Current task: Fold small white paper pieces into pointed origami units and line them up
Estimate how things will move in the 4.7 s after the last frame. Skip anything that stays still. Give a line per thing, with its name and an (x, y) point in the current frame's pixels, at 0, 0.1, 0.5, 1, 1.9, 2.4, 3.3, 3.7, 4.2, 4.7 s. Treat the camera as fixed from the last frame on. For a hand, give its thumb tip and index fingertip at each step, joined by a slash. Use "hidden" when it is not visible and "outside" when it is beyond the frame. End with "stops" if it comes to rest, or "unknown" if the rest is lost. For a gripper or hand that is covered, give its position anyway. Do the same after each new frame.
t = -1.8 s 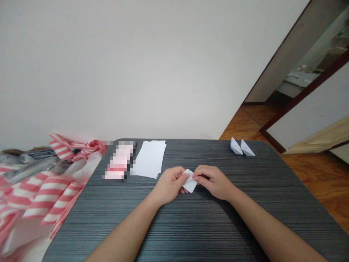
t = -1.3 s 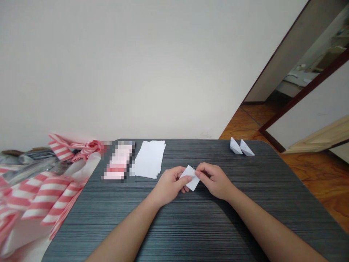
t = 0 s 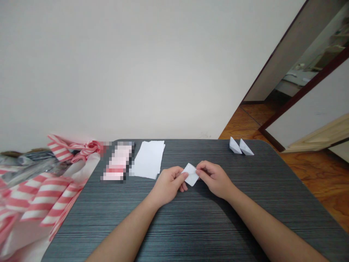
right hand: (198, 171)/(197, 174) (198, 171)/(196, 172) (197, 172)/(196, 170) (197, 171)/(199, 175) (198, 171)/(199, 180) (196, 175)/(199, 183) (194, 177)/(197, 186) (195, 176)/(198, 185) (196, 174)/(199, 184) (201, 169)/(193, 170)

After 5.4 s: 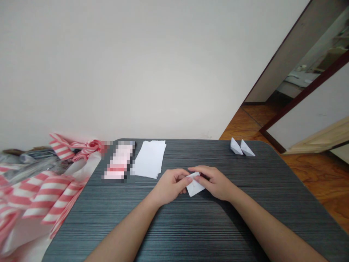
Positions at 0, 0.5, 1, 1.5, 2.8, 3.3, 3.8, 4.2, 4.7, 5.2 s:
white folded paper boat: (195, 184) (190, 182) (188, 179) (188, 179) (188, 174) stops
right hand: (196, 178)/(189, 172) (195, 179)/(189, 177) (195, 186)/(188, 182) (195, 184)/(190, 185) (195, 176)/(196, 176) (197, 177)/(198, 177) (197, 173)/(195, 173) (197, 174)/(198, 181) (196, 175)/(199, 183) (195, 176)/(199, 184)

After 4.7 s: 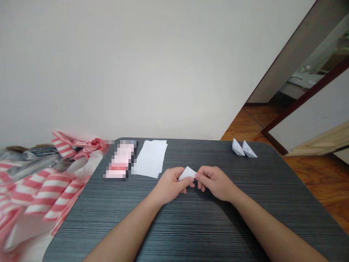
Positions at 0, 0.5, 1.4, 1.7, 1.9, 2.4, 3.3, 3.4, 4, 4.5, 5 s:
white folded paper boat: (188, 173) (189, 173) (191, 177) (190, 176) (192, 181) (192, 180) (192, 179) (191, 178) (191, 176) (190, 172) (189, 175)
left hand: (192, 178)/(193, 182) (192, 176)/(193, 184) (191, 174)/(191, 178) (188, 171)/(189, 177) (191, 174)/(190, 185) (191, 176)/(190, 177) (196, 187)/(191, 185) (196, 185)/(191, 184) (191, 177)/(192, 170) (188, 173)/(189, 166) (191, 178)/(190, 179)
right hand: (196, 176)/(199, 184) (196, 177)/(199, 185) (197, 178)/(199, 186) (195, 178)/(196, 183) (198, 174)/(199, 181) (194, 180)/(194, 175) (193, 180)/(196, 185) (194, 180)/(196, 185) (195, 178)/(189, 172) (198, 177)/(189, 172) (194, 177)/(195, 183)

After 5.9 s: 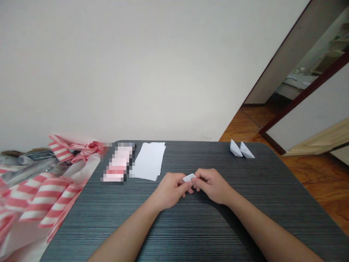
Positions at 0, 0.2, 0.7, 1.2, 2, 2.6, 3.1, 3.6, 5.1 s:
white folded paper boat: (189, 178) (189, 179) (192, 185) (191, 184) (190, 178) (188, 170) (190, 172) (190, 173) (192, 179)
left hand: (192, 182)/(194, 190) (192, 182)/(194, 190) (191, 179)/(190, 191) (191, 178)/(191, 188) (184, 170)/(187, 175) (175, 163)/(176, 167) (179, 167)/(180, 170) (187, 175)/(187, 169) (192, 183)/(194, 188)
right hand: (194, 179)/(197, 187) (193, 179)/(192, 183) (194, 180)/(193, 187) (194, 179)/(195, 187) (197, 176)/(197, 180) (203, 171)/(203, 172) (200, 174)/(199, 178) (199, 175)/(198, 179) (195, 180)/(196, 188)

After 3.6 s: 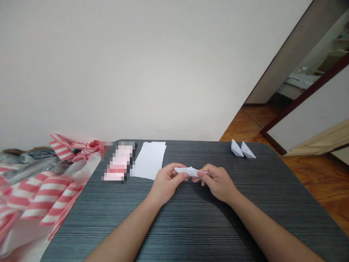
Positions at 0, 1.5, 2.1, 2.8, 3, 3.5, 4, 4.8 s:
left hand: (187, 174)/(187, 168) (192, 182)/(193, 187) (191, 181)/(191, 190) (191, 180)/(191, 190) (191, 179)/(191, 190) (186, 174)/(188, 175) (187, 178)/(190, 178) (189, 180)/(193, 180)
right hand: (199, 173)/(197, 178) (195, 179)/(196, 187) (195, 178)/(197, 186) (195, 177)/(196, 184) (196, 175)/(197, 183) (195, 177)/(196, 185) (196, 177)/(195, 182) (196, 176)/(194, 181)

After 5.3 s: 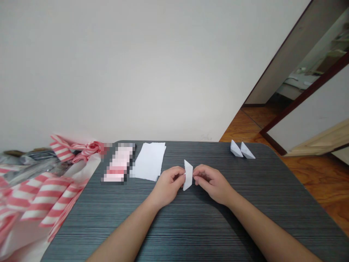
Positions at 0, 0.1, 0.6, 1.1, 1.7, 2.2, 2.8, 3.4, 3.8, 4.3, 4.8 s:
white folded paper boat: (188, 175) (189, 176) (188, 176) (186, 176) (187, 176) (188, 177) (188, 177) (187, 176) (189, 175) (198, 184) (202, 164)
left hand: (186, 175)/(188, 182) (187, 176)/(190, 182) (189, 178)/(192, 185) (188, 178)/(190, 184) (190, 179)/(195, 176) (190, 178)/(193, 179) (190, 179)/(192, 181) (190, 178)/(192, 180) (188, 179)/(192, 178) (195, 186)/(202, 188) (190, 175)/(194, 166)
right hand: (196, 178)/(194, 178) (196, 178)/(194, 178) (196, 178)/(195, 179) (195, 177)/(192, 179) (194, 177)/(192, 179) (195, 178)/(191, 180) (195, 179)/(191, 180) (196, 177)/(191, 177) (202, 174)/(197, 169) (205, 182)/(200, 180) (216, 170)/(212, 169)

